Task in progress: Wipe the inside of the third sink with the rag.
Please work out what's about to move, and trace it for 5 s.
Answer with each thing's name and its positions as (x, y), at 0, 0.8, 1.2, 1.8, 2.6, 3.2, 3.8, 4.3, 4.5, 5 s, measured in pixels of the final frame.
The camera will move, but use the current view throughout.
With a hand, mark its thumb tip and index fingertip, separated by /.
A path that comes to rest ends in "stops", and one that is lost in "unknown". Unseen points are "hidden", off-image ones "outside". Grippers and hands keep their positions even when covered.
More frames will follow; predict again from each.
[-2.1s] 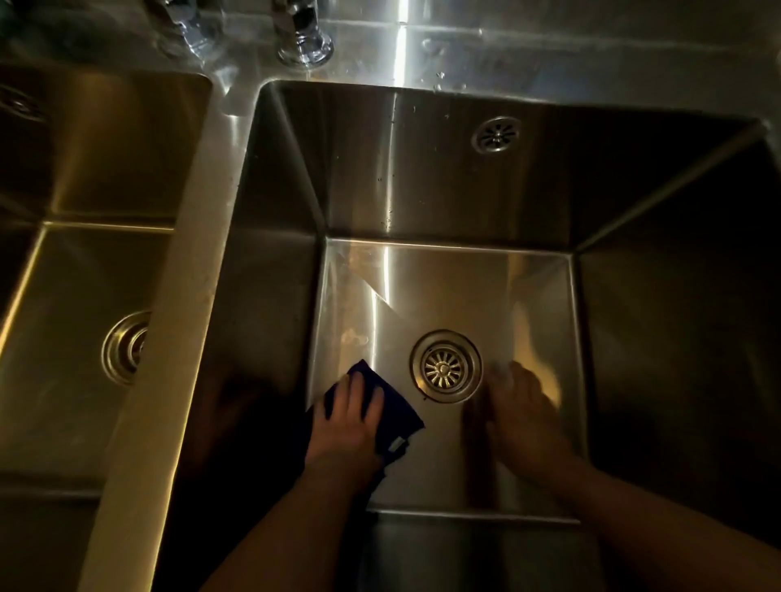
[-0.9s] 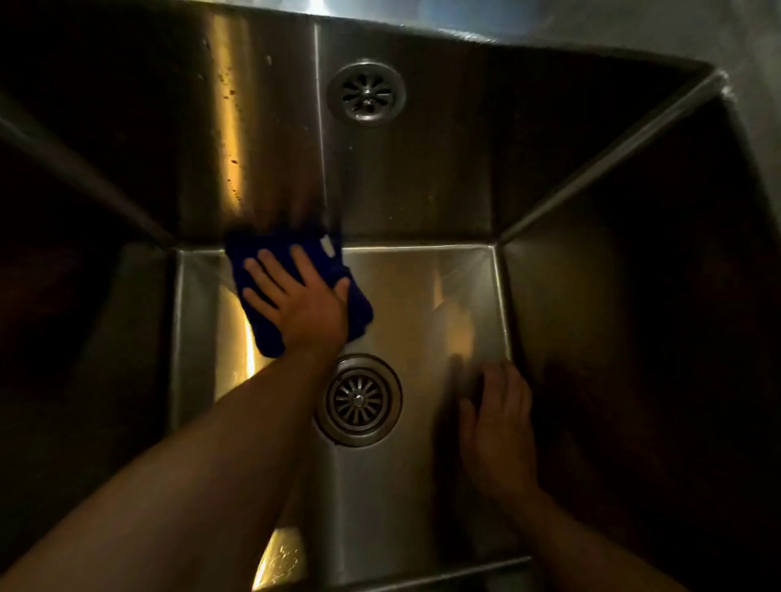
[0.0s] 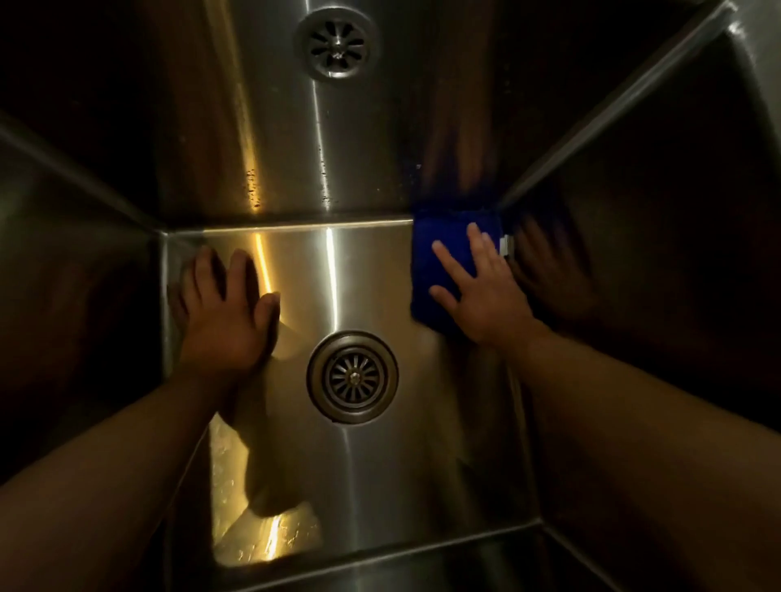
dark blue rag: (456, 271) (403, 468) (287, 494) (240, 500) (244, 418) (254, 261) (272, 318) hidden hidden hidden
left hand: (269, 296)/(238, 256) (244, 357)/(224, 312) (234, 337)/(211, 295) (257, 480)/(228, 439) (259, 451)/(224, 395) (256, 263)/(227, 239) (248, 320)/(220, 293) unknown
right hand: (433, 286)/(440, 238) (403, 526)/(375, 467) (251, 569)/(221, 505) (413, 387)/(410, 345) (432, 383)/(443, 337) (428, 381)/(443, 335) (430, 392)/(438, 351) outside/(398, 488) outside/(247, 532) unknown

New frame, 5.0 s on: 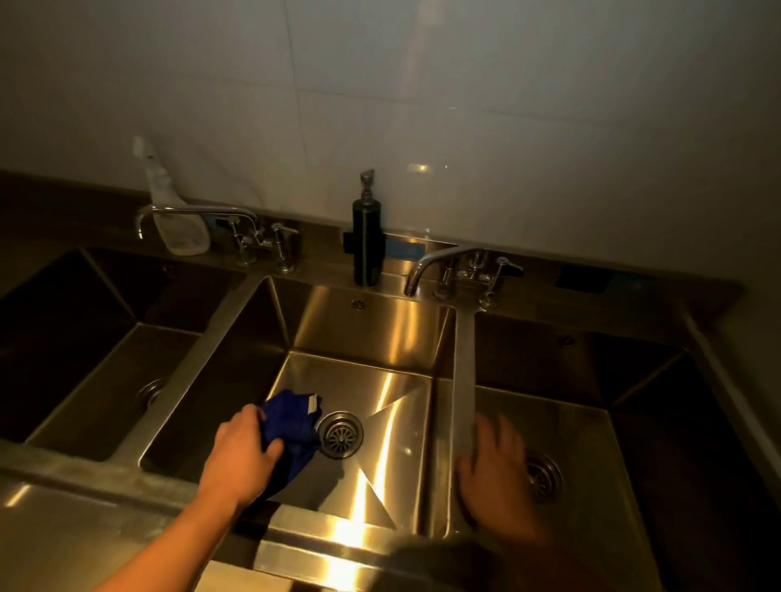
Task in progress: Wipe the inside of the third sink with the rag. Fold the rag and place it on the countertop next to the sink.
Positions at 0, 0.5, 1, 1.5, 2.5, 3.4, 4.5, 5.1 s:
dark blue rag: (287, 433) (210, 413) (150, 393) (53, 373) outside outside outside outside
left hand: (280, 436)/(269, 428) (177, 411)/(168, 395) (109, 386)/(102, 367) outside outside outside outside outside
right hand: (463, 447)/(477, 407) (336, 456)/(364, 415) (248, 411)/(271, 391) (72, 381)/(114, 369) outside outside outside (30, 367)/(74, 352)

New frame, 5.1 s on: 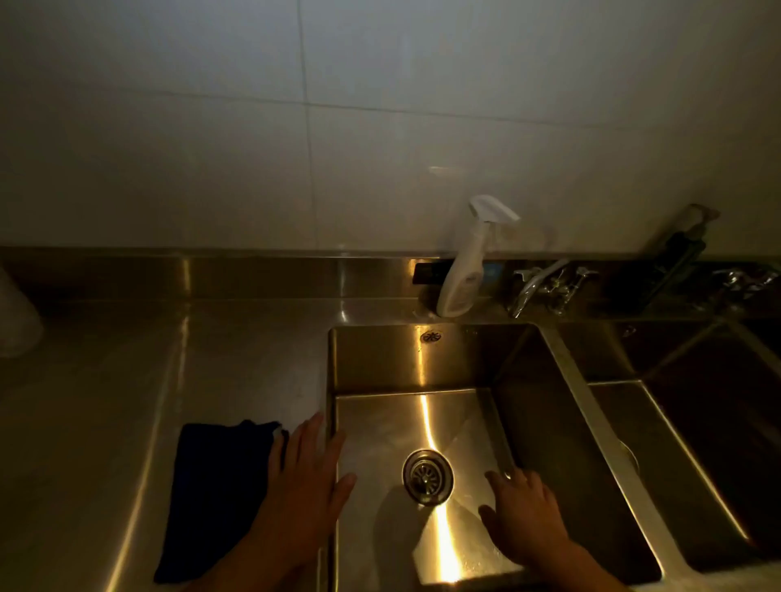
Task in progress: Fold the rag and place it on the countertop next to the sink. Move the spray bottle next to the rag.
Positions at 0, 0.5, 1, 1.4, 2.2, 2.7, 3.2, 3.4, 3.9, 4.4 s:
white spray bottle: (469, 261) (469, 261) (473, 260) (473, 257) (420, 298) (350, 307) (237, 308) (212, 305) (210, 324) (192, 331)
left hand: (353, 473)/(345, 425) (455, 357)/(441, 330) (477, 304)/(449, 273) (477, 285)/(458, 267) (422, 337)/(403, 308) (358, 349)/(341, 310) (256, 355)/(247, 312) (236, 355)/(223, 312) (233, 368)/(221, 328) (227, 376)/(210, 334)
right hand: (475, 502)/(483, 467) (525, 436)/(515, 405) (486, 337)/(490, 322) (491, 340)/(494, 333) (446, 356)/(460, 325) (385, 382)/(400, 345) (319, 388)/(342, 360) (311, 389)/(334, 363) (311, 396)/(332, 367) (302, 405)/(323, 377)

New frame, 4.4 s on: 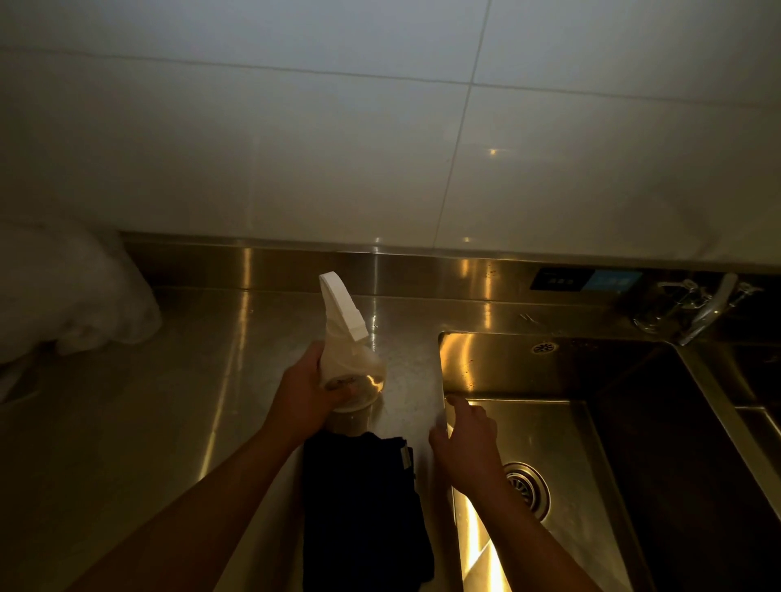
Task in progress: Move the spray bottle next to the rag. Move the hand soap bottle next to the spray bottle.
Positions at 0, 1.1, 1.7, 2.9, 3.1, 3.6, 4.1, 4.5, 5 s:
white spray bottle: (350, 348) (345, 359) (352, 359) (340, 364) stops
left hand: (361, 389)/(348, 344) (354, 402)/(344, 340) (368, 398)/(345, 340) (776, 504)/(748, 465) outside outside outside outside outside
right hand: (432, 423)/(448, 392) (418, 439)/(433, 404) (419, 448)/(437, 413) outside outside outside outside outside outside

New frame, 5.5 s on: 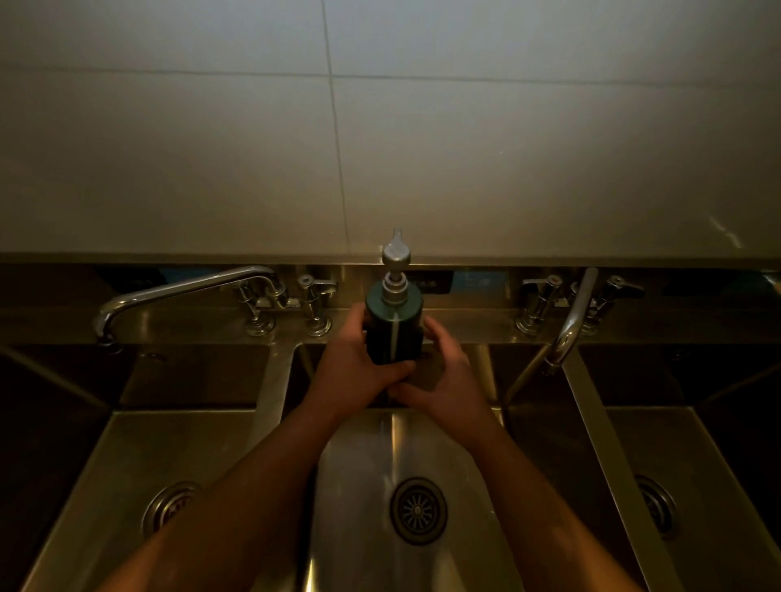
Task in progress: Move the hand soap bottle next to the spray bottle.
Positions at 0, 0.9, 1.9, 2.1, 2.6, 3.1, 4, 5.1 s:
dark green pump soap bottle: (394, 327) (111, 430) outside outside outside outside outside outside
left hand: (412, 368)/(392, 309) (141, 492)/(122, 389) outside outside outside outside outside outside
right hand: (386, 388)/(423, 315) (111, 514)/(174, 398) outside outside outside outside outside outside

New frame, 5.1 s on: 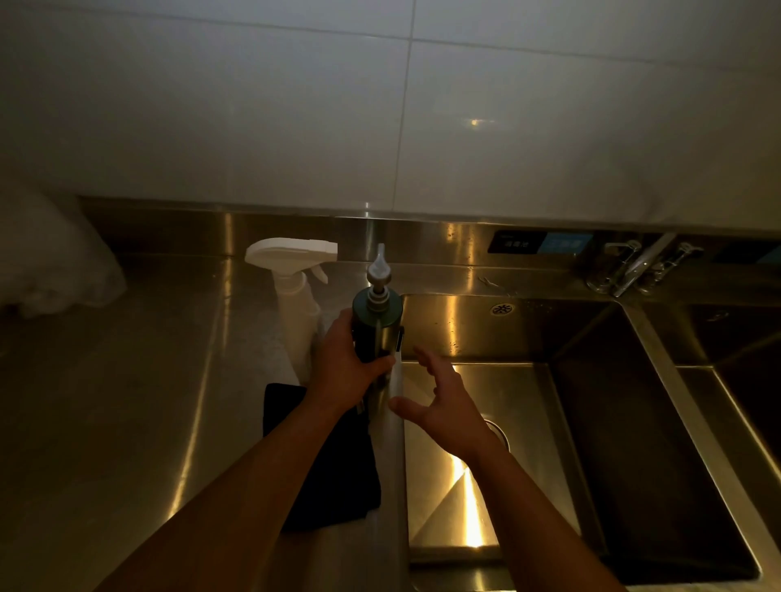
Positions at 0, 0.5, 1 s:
left hand: (393, 357)/(372, 313) (397, 366)/(371, 315) (422, 447)/(403, 402)
right hand: (388, 398)/(412, 341) (404, 398)/(429, 339) (507, 416)/(519, 374)

